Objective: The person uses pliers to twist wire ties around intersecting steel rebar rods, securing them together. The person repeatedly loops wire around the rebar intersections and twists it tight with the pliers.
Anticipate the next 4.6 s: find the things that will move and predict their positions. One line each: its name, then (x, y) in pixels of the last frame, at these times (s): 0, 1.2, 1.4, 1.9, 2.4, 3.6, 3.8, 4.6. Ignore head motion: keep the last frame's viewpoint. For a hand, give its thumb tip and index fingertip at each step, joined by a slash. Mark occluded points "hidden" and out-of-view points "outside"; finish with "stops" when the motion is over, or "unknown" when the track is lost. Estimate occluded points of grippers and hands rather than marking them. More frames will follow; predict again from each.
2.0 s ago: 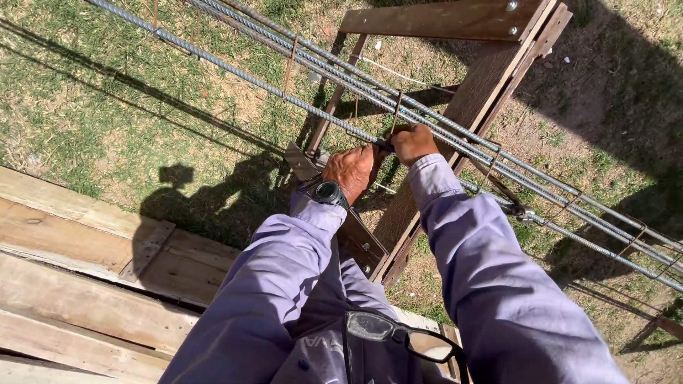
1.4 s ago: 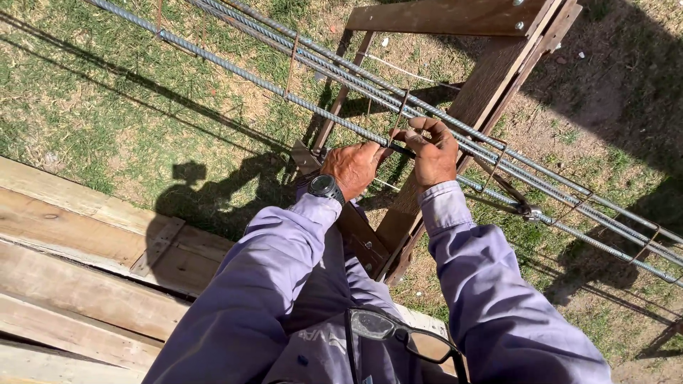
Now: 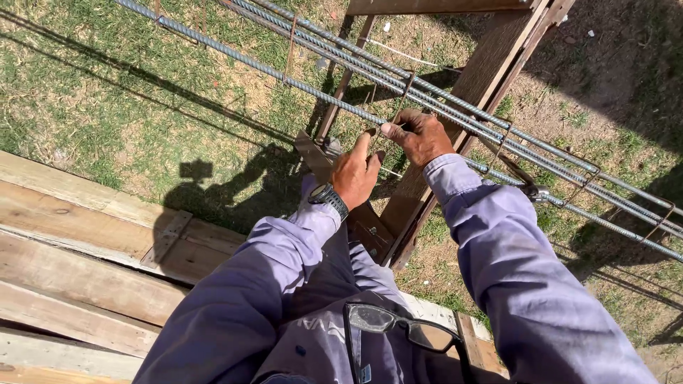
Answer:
long steel pliers: (516, 175) (516, 175) (516, 175) (516, 175) (516, 175) (516, 175) (515, 174) (438, 232)
bundle of tie wire: hidden (381, 174) (373, 162) (342, 158) hidden (345, 177) (335, 174) (332, 174)
left hand: (374, 154)/(370, 134) (385, 138)/(377, 138) (381, 133)/(372, 127) (383, 125)/(381, 124) (364, 122)/(358, 125) (388, 136)/(393, 134) stops
right hand: (382, 127)/(390, 130) (386, 115)/(383, 118) (386, 112)/(384, 112) (396, 116)/(394, 115) (392, 115)/(388, 118) (470, 148)/(500, 131) (517, 192)/(534, 178) (431, 234)/(418, 246)

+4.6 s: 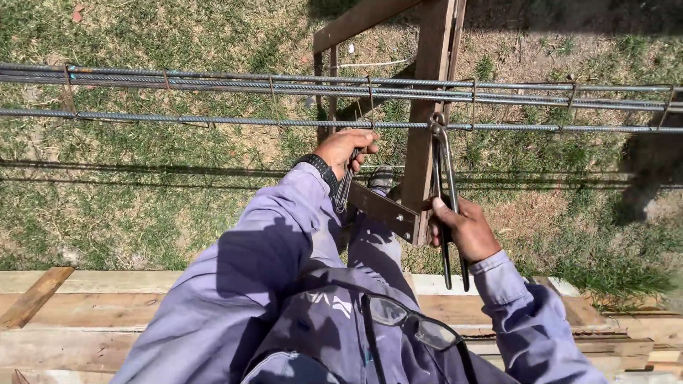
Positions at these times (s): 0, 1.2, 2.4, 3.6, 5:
long steel pliers: (446, 197) (400, 205) (382, 187) (421, 211) outside
bundle of tie wire: (345, 186) (350, 190) (378, 180) (412, 220) (492, 216)
left hand: (375, 138)/(378, 136) (376, 143)/(370, 141) (412, 171)/(393, 183) (436, 172)/(437, 193) (501, 223)/(497, 237)
right hand: (435, 199)/(431, 214) (387, 210)/(387, 215) (377, 244)/(385, 242) (393, 247)/(399, 257) outside/(671, 119)

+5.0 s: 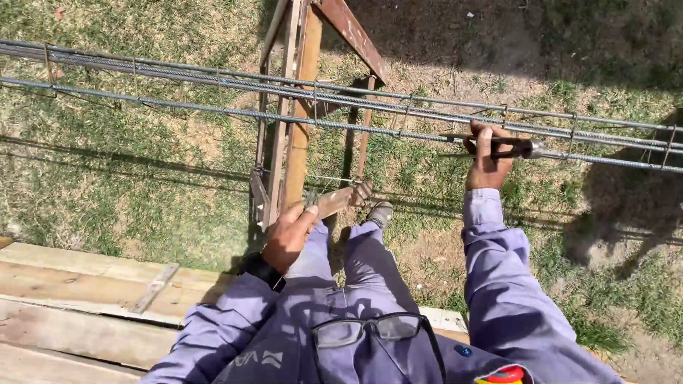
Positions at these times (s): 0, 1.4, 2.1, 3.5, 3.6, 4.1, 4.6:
long steel pliers: (502, 147) (434, 133) stops
bundle of tie wire: (309, 203) (301, 176) hidden (308, 178) (313, 177) hidden hidden
left hand: (315, 209)/(317, 225) (306, 166)/(311, 192) (279, 231)/(295, 255) (309, 188)/(310, 174) (310, 180)/(311, 166) (309, 144)/(311, 128) (316, 135)/(318, 127)
right hand: (485, 128)/(481, 128) (350, 185)/(346, 187) (422, 144)/(402, 151) (323, 120)/(328, 116) (319, 120)/(325, 114) (313, 120)/(316, 119) (309, 118)/(312, 117)

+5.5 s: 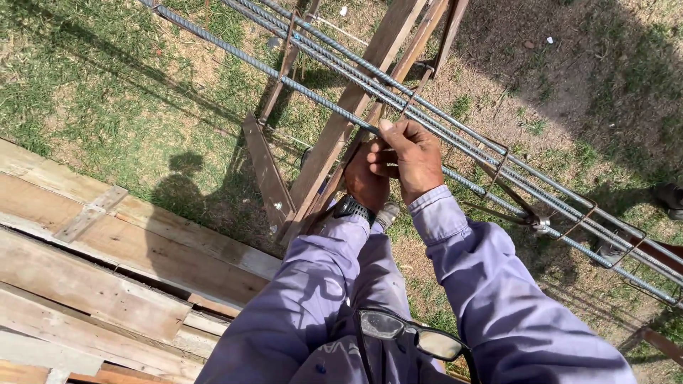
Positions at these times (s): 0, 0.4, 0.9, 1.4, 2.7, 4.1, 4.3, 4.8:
right hand: (379, 125)/(378, 133) (390, 152)/(392, 147) (386, 161)/(381, 152) (394, 153)/(398, 142) (408, 139)/(407, 139) (387, 162)/(391, 152) (390, 130)/(396, 140) (381, 143)/(386, 137)

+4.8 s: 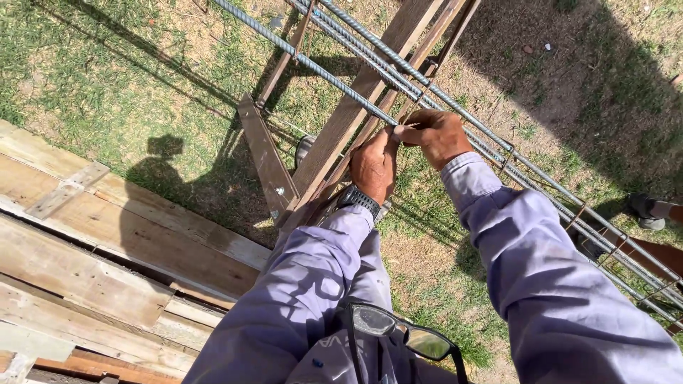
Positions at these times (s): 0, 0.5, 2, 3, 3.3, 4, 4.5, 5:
long steel pliers: (519, 203) (519, 203) (519, 203) (603, 279) (492, 253) (383, 220) (378, 214) (375, 211)
bundle of tie wire: hidden hidden (369, 207) (339, 192) (342, 186) stops
left hand: (383, 147)/(391, 126) (383, 162)/(380, 129) (388, 145)/(380, 148) (383, 147)/(394, 139) (382, 145)/(384, 138) (377, 148)/(372, 144) (376, 146)/(369, 140) (378, 148)/(374, 144)
right hand: (393, 130)/(398, 125) (390, 126)/(399, 128) (397, 121)/(401, 128) (607, 291)/(627, 284) (461, 257)/(446, 269) (381, 232)/(384, 221) (380, 221)/(386, 207) (350, 241)/(349, 247)

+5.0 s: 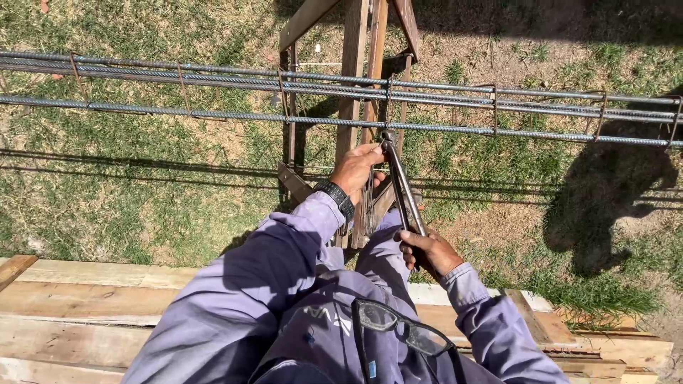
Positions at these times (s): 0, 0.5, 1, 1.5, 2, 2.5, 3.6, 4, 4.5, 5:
long steel pliers: (406, 197) (396, 187) (396, 191) (380, 193) (390, 186) (397, 191) (418, 201) (427, 211) (441, 204) (416, 156)
bundle of tie wire: (368, 192) (389, 165) (390, 173) (378, 203) (387, 176) (396, 205) (401, 200) (389, 211) (380, 36) (376, 53)
left hand: (380, 147)/(379, 146) (421, 162)/(412, 177) (430, 178)/(409, 183) (409, 193)/(392, 189) (434, 194)/(397, 189) (423, 179)/(415, 196) (420, 218)/(424, 206) (403, 201)/(413, 208) (392, 60)/(383, 57) (385, 67)/(378, 64)
right hand: (396, 230)/(400, 236) (395, 242)/(412, 233) (382, 246)/(388, 245) (364, 252)/(362, 249) (375, 243)/(381, 239) (388, 246)/(392, 245) (385, 242)/(382, 233) (393, 237)/(399, 226) (422, 242)/(436, 227) (403, 189)/(418, 160)

